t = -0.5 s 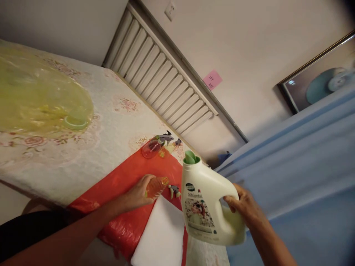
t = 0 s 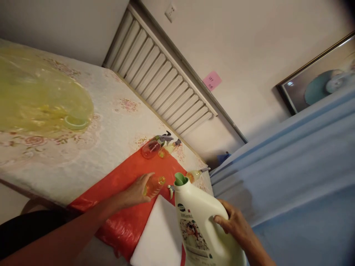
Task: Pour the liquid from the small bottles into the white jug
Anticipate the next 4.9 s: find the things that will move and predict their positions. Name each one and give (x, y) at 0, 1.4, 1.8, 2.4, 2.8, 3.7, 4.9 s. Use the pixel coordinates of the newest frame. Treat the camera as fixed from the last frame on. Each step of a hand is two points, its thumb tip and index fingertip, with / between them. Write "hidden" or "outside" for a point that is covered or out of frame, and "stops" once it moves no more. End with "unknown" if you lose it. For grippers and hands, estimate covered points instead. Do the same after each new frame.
white detergent jug with green spout: (204, 228) (205, 223) (206, 222) stops
left hand: (152, 195)/(155, 174) (164, 182)/(166, 178) stops
right hand: (212, 214)/(208, 205) (212, 207)/(203, 196) (211, 203)/(202, 194) stops

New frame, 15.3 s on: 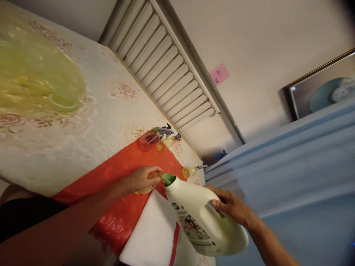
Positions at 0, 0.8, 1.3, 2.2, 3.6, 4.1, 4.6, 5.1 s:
white detergent jug with green spout: (204, 217) (194, 221) (191, 224) (184, 172) (149, 151) stops
small clear yellow bottle: (150, 180) (150, 180) (150, 180) (151, 183) (145, 197) stops
left hand: (162, 179)/(163, 175) (161, 178)/(162, 174) (161, 179)/(162, 174) (159, 182)/(162, 181) (153, 194)/(154, 183) stops
right hand: (210, 202)/(201, 190) (207, 209)/(197, 196) (204, 212)/(196, 204) (196, 181)/(196, 174) (173, 222)/(170, 215) (173, 226)/(169, 221) (179, 198)/(179, 195) (178, 185)/(178, 184)

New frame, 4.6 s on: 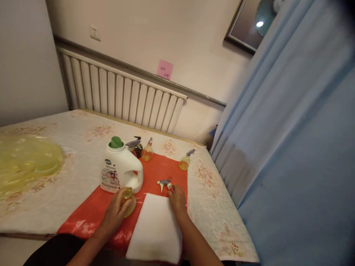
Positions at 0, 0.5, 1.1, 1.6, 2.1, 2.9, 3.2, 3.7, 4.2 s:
gray trigger spray head with tube: (165, 184) (164, 184) (164, 165) (140, 178) (129, 190) (128, 186) (128, 187) (132, 184) (133, 186)
right hand: (171, 191)/(170, 189) (166, 181)/(167, 180) (158, 167)/(158, 164) (134, 180)/(134, 176) (127, 197)/(126, 195) (124, 198)/(128, 185) (128, 195)/(126, 190) (123, 196)/(129, 189) (126, 195)/(128, 192)

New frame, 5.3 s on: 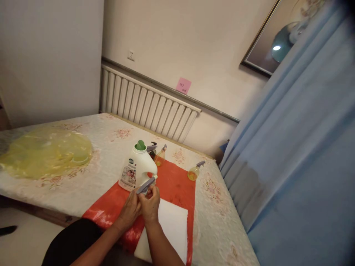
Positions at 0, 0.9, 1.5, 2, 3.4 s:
left hand: (143, 198)/(144, 189) (143, 198)/(144, 190) (143, 198)/(144, 190) (143, 198)/(144, 191) (133, 212)/(135, 196)

